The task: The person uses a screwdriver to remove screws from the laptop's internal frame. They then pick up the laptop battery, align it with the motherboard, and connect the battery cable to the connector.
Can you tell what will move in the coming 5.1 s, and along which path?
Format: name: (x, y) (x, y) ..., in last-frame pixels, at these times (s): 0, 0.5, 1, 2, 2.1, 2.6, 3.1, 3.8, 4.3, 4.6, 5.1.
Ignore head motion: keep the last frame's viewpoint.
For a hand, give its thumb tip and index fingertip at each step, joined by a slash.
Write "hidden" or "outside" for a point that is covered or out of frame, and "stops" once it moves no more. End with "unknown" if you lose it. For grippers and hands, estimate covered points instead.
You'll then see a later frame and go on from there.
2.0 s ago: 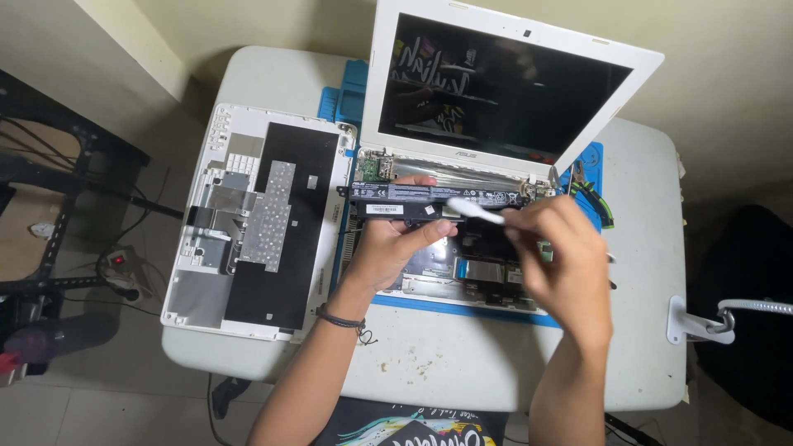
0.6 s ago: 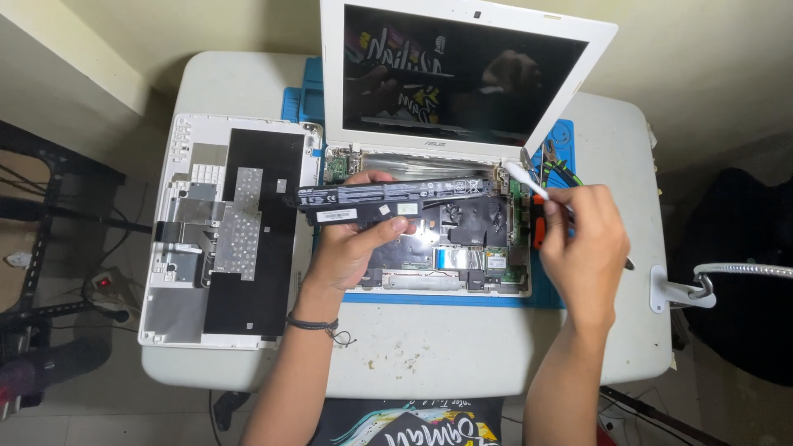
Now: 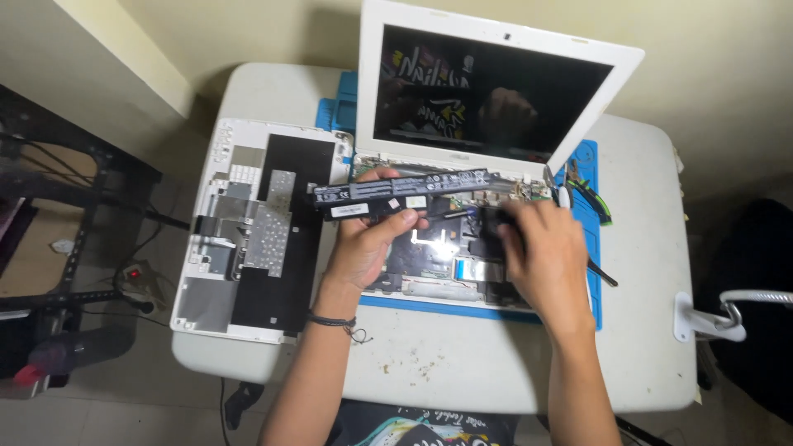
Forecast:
black laptop battery: (399, 192) (406, 193) (392, 191) (420, 204) (419, 204) (430, 212) (409, 196) (383, 185) (390, 193) (406, 196) (420, 203)
thin black screwdriver: (446, 216) (434, 226) (569, 234) (565, 239) (567, 238) (562, 240) (562, 240) (562, 240) hidden hidden hidden
left hand: (418, 213)/(396, 174) (413, 213)/(393, 175) (405, 209)/(391, 175) (441, 228)/(421, 188) (440, 227)/(420, 189) (447, 238)/(428, 196) (425, 217)/(411, 198) (400, 198)/(388, 180) (412, 205)/(389, 175) (429, 213)/(407, 180) (437, 219)/(427, 196)
right hand: (505, 228)/(506, 207) (456, 224)/(453, 219) (589, 250)/(583, 241) (566, 269)/(566, 267) (567, 268)/(569, 266) (556, 251)/(569, 252) (479, 178)/(470, 175) (466, 191)/(468, 184) (543, 193)/(542, 189) (531, 188)/(531, 189) (545, 175)/(538, 158)

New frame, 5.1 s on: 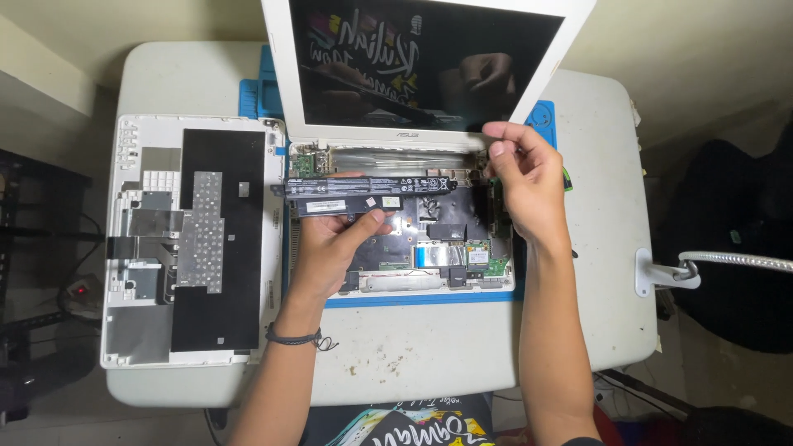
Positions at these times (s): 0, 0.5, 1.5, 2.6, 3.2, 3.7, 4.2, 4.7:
black laptop battery: (365, 192) (372, 196) (384, 205) (417, 210) stops
thin antenna wires: (488, 159) (489, 175) (485, 191) (493, 190) stops
left hand: (383, 211)/(371, 185) (390, 219)/(377, 200) (356, 207)/(334, 189) (459, 193)/(481, 177) (466, 190)/(486, 185) (470, 191)/(487, 188) (470, 194)/(486, 186) (480, 191)/(483, 191)
right hand: (496, 147)/(488, 129) (502, 176)/(493, 171) (504, 202)/(489, 189) (515, 202)/(497, 192) (510, 210)/(500, 212) (512, 209)/(504, 211) (511, 198)/(506, 201) (502, 201)/(502, 204)

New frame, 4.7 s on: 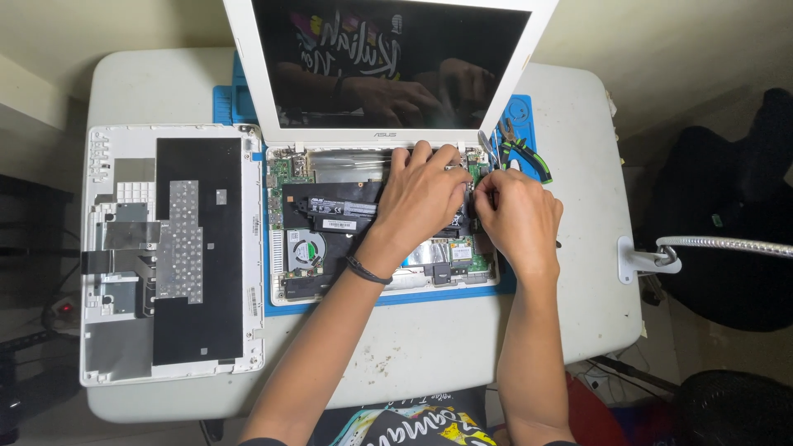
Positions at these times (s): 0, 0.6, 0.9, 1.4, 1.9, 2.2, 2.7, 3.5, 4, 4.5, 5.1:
black laptop battery: (374, 213) (374, 213) (374, 213) (374, 213) (374, 213) (374, 213) (374, 213) (374, 213) (399, 216) (391, 217) (379, 228)
thin antenna wires: (473, 191) (474, 187) (475, 188) (476, 187) (477, 182) (477, 184) (474, 190) (474, 199) (477, 207) (476, 215) (483, 209)
left hand: (459, 188)/(462, 187) (465, 182)/(462, 186) (467, 180)/(464, 186) (467, 179)/(465, 183) (463, 183)/(464, 184) (464, 184)/(464, 184) (464, 186)/(465, 181) (467, 189)/(465, 183) (448, 240)/(451, 216) (440, 211)/(450, 186) (453, 207)/(467, 186)
right hand: (482, 196)/(482, 200) (484, 198)/(482, 201) (487, 199)/(480, 200) (488, 197)/(479, 197) (491, 195)/(488, 195) (490, 198)/(486, 198) (487, 205)/(485, 208) (495, 218)/(483, 214) (498, 219)/(488, 214) (496, 230)/(484, 226) (501, 223)/(491, 216)

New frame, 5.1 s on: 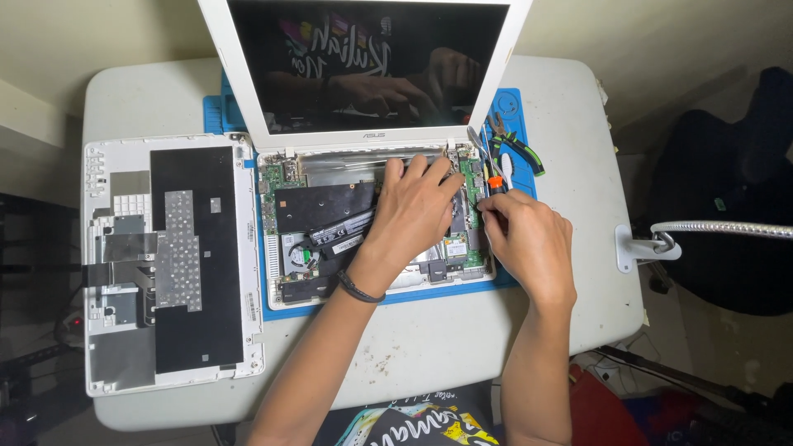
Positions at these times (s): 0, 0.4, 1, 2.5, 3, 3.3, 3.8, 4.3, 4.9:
thin antenna wires: (475, 204) (469, 190) (465, 191) (471, 190) (471, 205) (471, 215) stops
left hand: (446, 204)/(458, 182) (449, 202)/(460, 177) (454, 196)/(457, 178) (456, 178)/(458, 182) (462, 194)/(461, 181) (465, 202)/(461, 179) (466, 210)/(460, 178) stops
right hand: (493, 218)/(483, 211) (477, 200)/(477, 191) (481, 201)/(472, 192) (487, 196)/(491, 185) (482, 223)/(480, 211) (480, 233)/(477, 218) (478, 235)/(478, 222) (480, 231)/(481, 218) (481, 226)/(480, 215)

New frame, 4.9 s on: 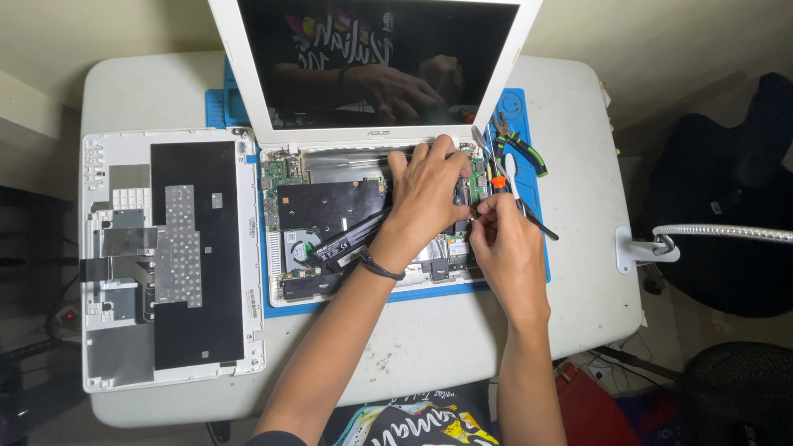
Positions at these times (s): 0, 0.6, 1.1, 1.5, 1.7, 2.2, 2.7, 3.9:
black laptop battery: (370, 230) (370, 230) (370, 230) (370, 230) (370, 230) (362, 239) (327, 239) (320, 186)
thin antenna wires: (472, 218) (474, 225) (468, 233) (459, 232) (463, 226) hidden hidden hidden
left hand: (464, 213)/(463, 177) (461, 205)/(463, 180) (460, 210)/(467, 188) (445, 235)/(445, 232) (444, 234)/(445, 229) (380, 252)/(382, 206) (368, 253)/(369, 207) (330, 200)/(309, 206)
right hand: (484, 226)/(484, 215) (487, 251)/(481, 233) (490, 248)/(472, 241) (475, 246)/(465, 233) (488, 238)/(471, 230) (435, 215)/(419, 189) (427, 200)/(422, 182) (398, 164)/(398, 154)

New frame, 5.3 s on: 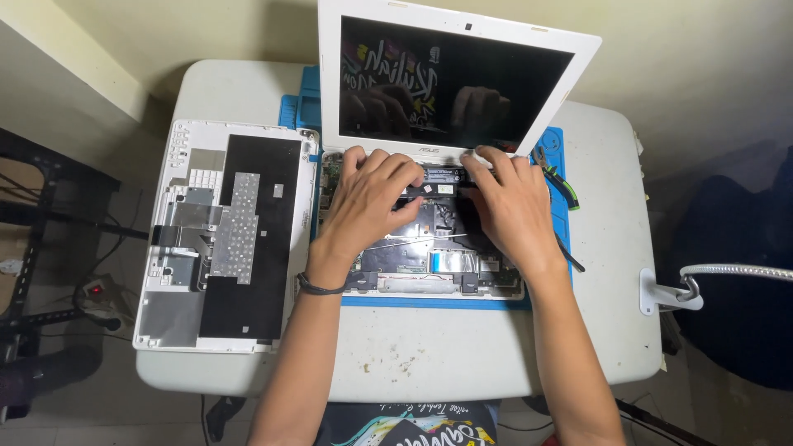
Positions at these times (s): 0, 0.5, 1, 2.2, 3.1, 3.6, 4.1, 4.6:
left hand: (422, 197)/(415, 187) (411, 192)/(410, 175) (410, 189)/(409, 174) (401, 189)/(407, 176) (406, 218)/(393, 181) (384, 222)/(401, 193) (390, 222)/(405, 198) (409, 226)/(417, 211)
right hand: (476, 186)/(465, 158) (460, 179)/(456, 165) (466, 183)/(460, 165) (522, 190)/(493, 185) (464, 196)/(438, 178) (475, 203)/(448, 192) (485, 214)/(472, 214) (541, 228)/(537, 227)

